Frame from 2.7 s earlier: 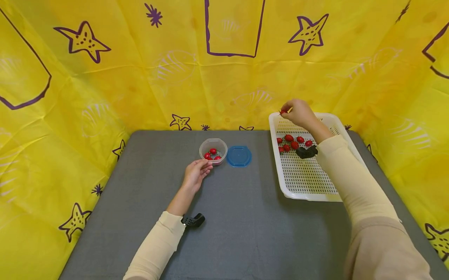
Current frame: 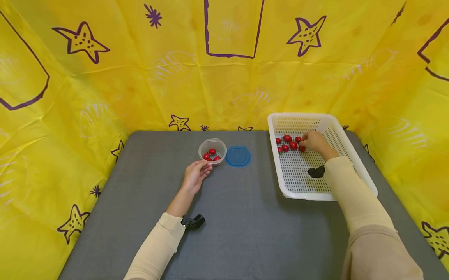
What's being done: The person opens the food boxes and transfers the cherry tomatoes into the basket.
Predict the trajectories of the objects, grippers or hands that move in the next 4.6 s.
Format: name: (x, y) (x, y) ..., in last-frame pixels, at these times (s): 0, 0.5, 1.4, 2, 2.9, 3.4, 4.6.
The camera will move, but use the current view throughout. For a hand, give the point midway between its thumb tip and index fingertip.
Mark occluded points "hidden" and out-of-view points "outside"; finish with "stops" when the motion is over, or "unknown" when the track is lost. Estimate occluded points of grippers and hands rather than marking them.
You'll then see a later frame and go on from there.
right hand: (301, 143) (297, 130) (263, 123) (240, 130) (214, 147) (211, 155) (210, 160)

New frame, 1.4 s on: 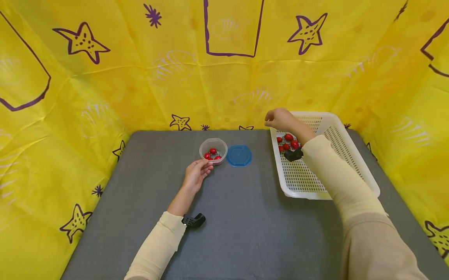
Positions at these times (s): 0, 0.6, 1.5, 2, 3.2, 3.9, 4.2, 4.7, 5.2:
red cherry tomato: (218, 157) (218, 157) (218, 157) (218, 157) hidden hidden (213, 147) (219, 142) (231, 134)
right hand: (264, 122) (240, 129) (215, 147) (212, 155) (211, 160) (212, 156) (213, 154) (216, 145) (227, 137)

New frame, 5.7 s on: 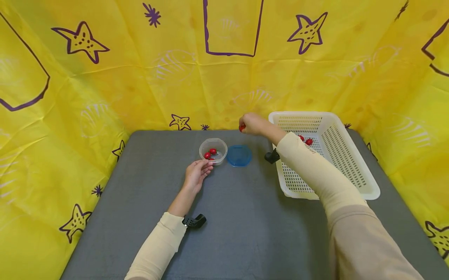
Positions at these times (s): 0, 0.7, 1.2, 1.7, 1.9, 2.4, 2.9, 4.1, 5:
red cherry tomato: (242, 127) (259, 116) (279, 115) (298, 124) (303, 130) (310, 142) (310, 145) stops
right hand: (240, 129) (256, 118) (279, 116) (297, 124) (303, 129) (309, 141) (309, 144) (296, 122) (254, 116)

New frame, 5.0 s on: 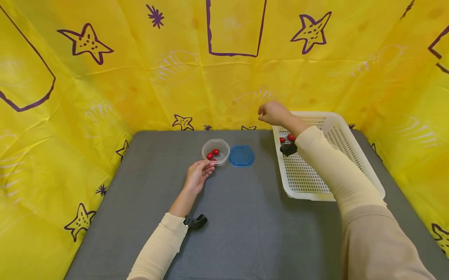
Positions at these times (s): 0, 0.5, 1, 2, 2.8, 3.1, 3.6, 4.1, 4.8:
red cherry tomato: (215, 152) (215, 152) (215, 152) hidden hidden hidden hidden (213, 150) (218, 141)
right hand: (257, 116) (238, 122) (222, 133) (211, 153) (210, 156) (209, 156) (211, 155) (212, 154) (215, 144)

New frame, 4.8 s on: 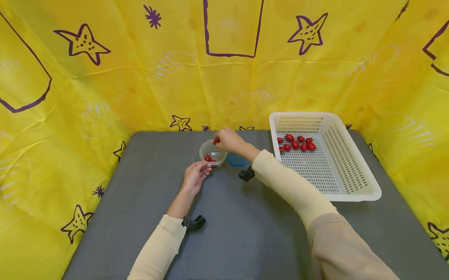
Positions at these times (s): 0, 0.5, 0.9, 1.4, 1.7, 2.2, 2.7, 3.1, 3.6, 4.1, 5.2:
red cherry tomato: (216, 142) (226, 130) (238, 124) (265, 119) (279, 124) (293, 141) (296, 149) (296, 152) stops
right hand: (213, 145) (221, 133) (234, 126) (263, 120) (277, 125) (291, 140) (295, 151) (295, 154) (297, 152) (297, 142) (273, 117)

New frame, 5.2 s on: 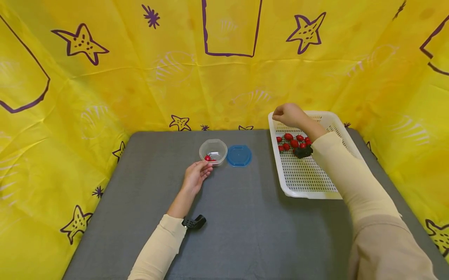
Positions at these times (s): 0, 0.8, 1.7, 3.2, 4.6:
red cherry tomato: (208, 158) (208, 158) (208, 158) (208, 156) (209, 149)
right hand: (272, 117) (245, 122) (219, 134) (203, 159) (205, 154)

